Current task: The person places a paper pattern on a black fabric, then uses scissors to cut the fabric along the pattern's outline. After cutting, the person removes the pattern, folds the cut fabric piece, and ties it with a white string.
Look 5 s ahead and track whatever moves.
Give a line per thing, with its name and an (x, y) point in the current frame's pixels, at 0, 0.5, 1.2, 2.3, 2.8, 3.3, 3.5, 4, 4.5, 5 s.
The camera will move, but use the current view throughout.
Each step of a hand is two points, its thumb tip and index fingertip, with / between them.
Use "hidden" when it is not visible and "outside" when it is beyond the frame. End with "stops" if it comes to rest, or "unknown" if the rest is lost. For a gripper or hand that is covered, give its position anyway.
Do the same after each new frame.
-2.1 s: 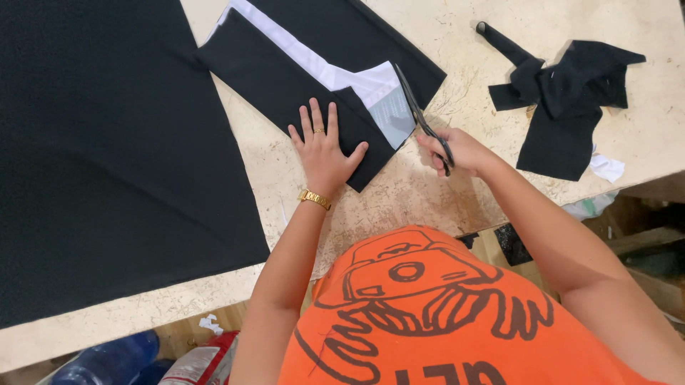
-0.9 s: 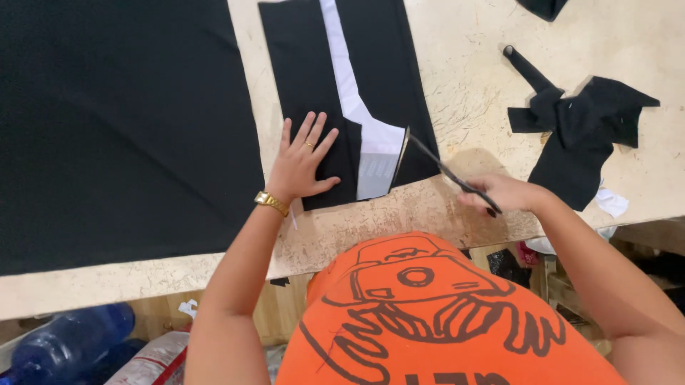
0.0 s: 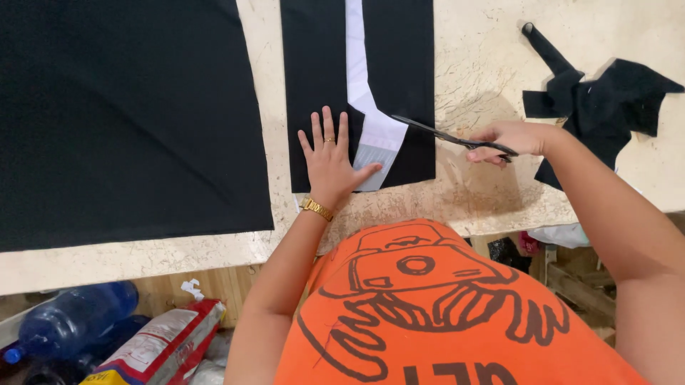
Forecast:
black-handled scissors: (447, 137) (444, 138) (424, 136) (380, 133) (375, 131) (372, 116) (369, 101) (365, 88) (365, 71) (363, 58)
right hand: (468, 161)/(482, 163) (459, 162)/(477, 164) (428, 160)/(452, 165) (374, 145)/(384, 169) (365, 144)/(373, 167) (361, 126)/(368, 152) (359, 112)/(365, 144) (353, 95)/(360, 128) (352, 80)/(361, 112) (350, 64)/(360, 94)

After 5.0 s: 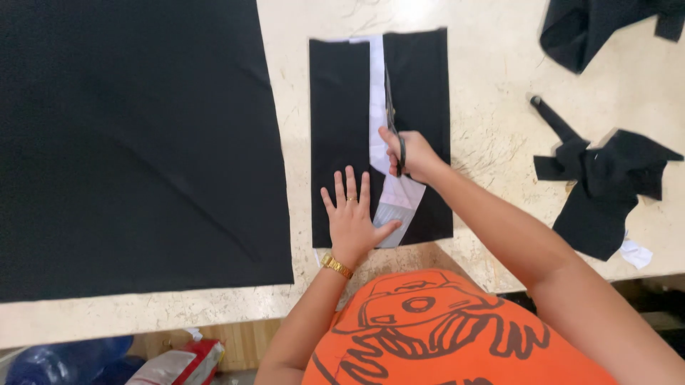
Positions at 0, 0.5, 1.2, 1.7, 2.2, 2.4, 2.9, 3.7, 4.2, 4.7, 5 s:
black-handled scissors: (392, 118) (391, 103) (393, 85) (398, 76) (428, 138) (436, 149) (493, 155) (520, 162) (652, 131) (622, 139) (607, 143)
folded black fabric piece: (360, 141) (360, 141) (360, 141) (360, 141) (360, 141) (360, 141) (360, 141) (377, 173) (382, 185) stops
white and lilac pattern piece: (379, 158) (379, 158) (379, 158) (379, 158) (379, 158) (379, 158) (379, 158) (412, 161) (412, 168) stops
black fabric offcut: hidden hidden hidden hidden (422, 116) (429, 122) (497, 135) (517, 141) (569, 138) outside (644, 167)
left hand: (401, 224)/(365, 171) (401, 223)/(365, 171) (405, 221)/(368, 170) (403, 222)/(367, 170) (401, 223)/(366, 172) (401, 224)/(366, 173) (403, 219)/(365, 172) (397, 224)/(383, 181) (409, 241)/(388, 197) (399, 237)/(380, 203) (396, 237)/(380, 206)
right hand: (380, 124)/(387, 149) (377, 107)/(386, 136) (381, 90)/(390, 119) (386, 88)/(397, 113) (419, 158)/(436, 140) (430, 168)/(446, 152) (504, 183)/(514, 171) (520, 192)/(534, 184) (629, 159)/(644, 154) outside (586, 175)/(604, 173)

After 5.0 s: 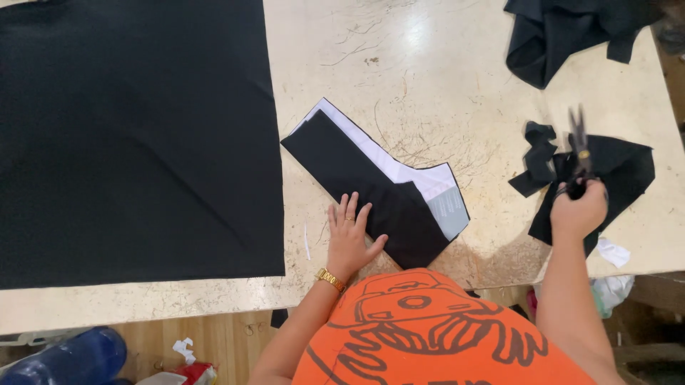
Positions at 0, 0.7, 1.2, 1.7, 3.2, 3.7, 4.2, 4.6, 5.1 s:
black-handled scissors: (582, 156) (583, 152) (595, 147) (581, 153) (580, 159) stops
folded black fabric piece: (372, 188) (372, 188) (373, 188) (384, 210) (385, 211) (384, 215) (384, 213) (387, 228) (384, 210)
black fabric offcut: (615, 174) (616, 167) (616, 159) stops
left hand: (386, 235)/(371, 206) (385, 235)/(370, 206) (371, 196)/(357, 162) (387, 223)/(361, 198) (359, 217)/(329, 191) (327, 210)/(321, 192) (311, 209)/(311, 204) (319, 272)/(310, 261) (350, 221)/(329, 202)
right hand: (566, 186)/(582, 183) (567, 182)/(583, 179) (572, 177)/(597, 179) (567, 172)/(590, 166) (411, 187)/(416, 179) (417, 191)/(421, 176) (444, 203)/(446, 194) (459, 270)/(462, 257) (422, 222)/(437, 185)

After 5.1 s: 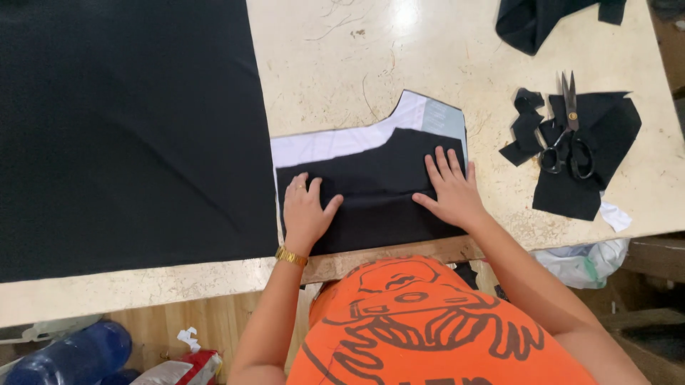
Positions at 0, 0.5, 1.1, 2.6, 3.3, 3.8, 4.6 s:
folded black fabric piece: (375, 186) (373, 122) (377, 149) stops
white and lilac pattern piece: (381, 132) (376, 58) (378, 91) (371, 90) stops
left hand: (340, 198)/(319, 180) (348, 165)/(322, 136) (317, 164)/(297, 139) (299, 140)/(299, 136) (301, 147)/(300, 143) (302, 139)/(297, 131) (300, 138)/(296, 134)
right hand: (413, 196)/(427, 158) (405, 141)/(425, 103) (432, 127)/(436, 105) (419, 98)/(416, 82) (420, 100)/(418, 92) (420, 98)/(418, 87) (416, 81)/(418, 77)

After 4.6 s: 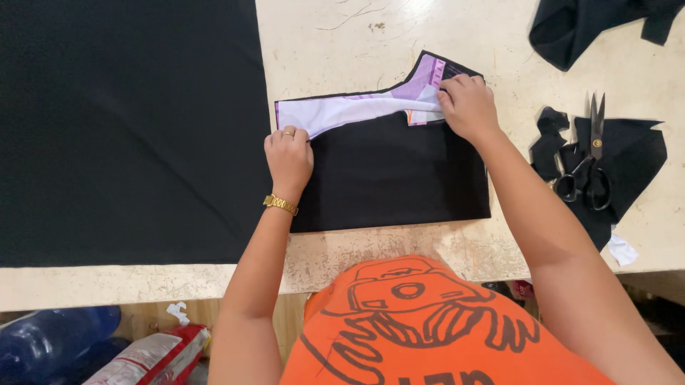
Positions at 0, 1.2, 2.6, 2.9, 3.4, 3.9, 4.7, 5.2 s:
folded black fabric piece: (387, 163) (388, 161) (384, 140) (384, 140) (392, 179) (393, 171) (395, 201) (395, 189)
white and lilac pattern piece: (387, 104) (389, 99) (486, 113) (487, 117) (494, 171) (491, 172) (497, 209) (450, 159)
left hand: (306, 144)/(303, 141) (311, 152)/(312, 149) (318, 215)/(320, 203) (319, 214)/(319, 205) (312, 208)/(311, 204) (341, 225)/(342, 215) (354, 240)/(357, 220) (355, 197)/(358, 190)
right hand: (438, 93)/(440, 87) (459, 117)/(461, 106) (465, 218)/(458, 196) (461, 207)/(457, 196) (474, 211)/(474, 204) (441, 230)/(436, 219) (432, 236)/(431, 223) (434, 196)/(435, 188)

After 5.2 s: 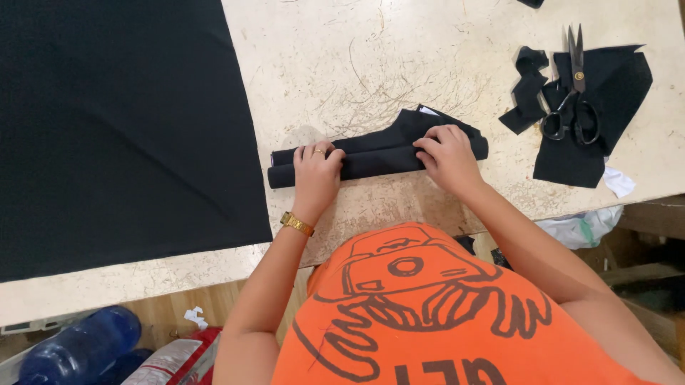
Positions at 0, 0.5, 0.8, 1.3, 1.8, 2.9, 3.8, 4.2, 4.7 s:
folded black fabric piece: (380, 153) (378, 157) (382, 197) (362, 76) (361, 75) (336, 6) (356, 96) (359, 105) (356, 107)
white and lilac pattern piece: (428, 111) (428, 115) (410, 115) (377, 115) (375, 116) (375, 20) (411, 92) (413, 104) (409, 106)
left hand: (340, 165)/(341, 157) (299, 190)/(304, 175) (281, 188)/(290, 178) (299, 156)/(299, 133) (295, 136)/(294, 121) (218, 43)/(235, 39) (306, 162)/(307, 155) (305, 161)/(303, 157) (298, 148)/(295, 142)
right hand: (419, 154)/(419, 145) (442, 181)/(440, 164) (463, 174)/(461, 164) (435, 139)/(426, 120) (429, 125)/(420, 109) outside (418, 131)/(416, 117) (419, 135)/(418, 130) (409, 145)/(409, 125)

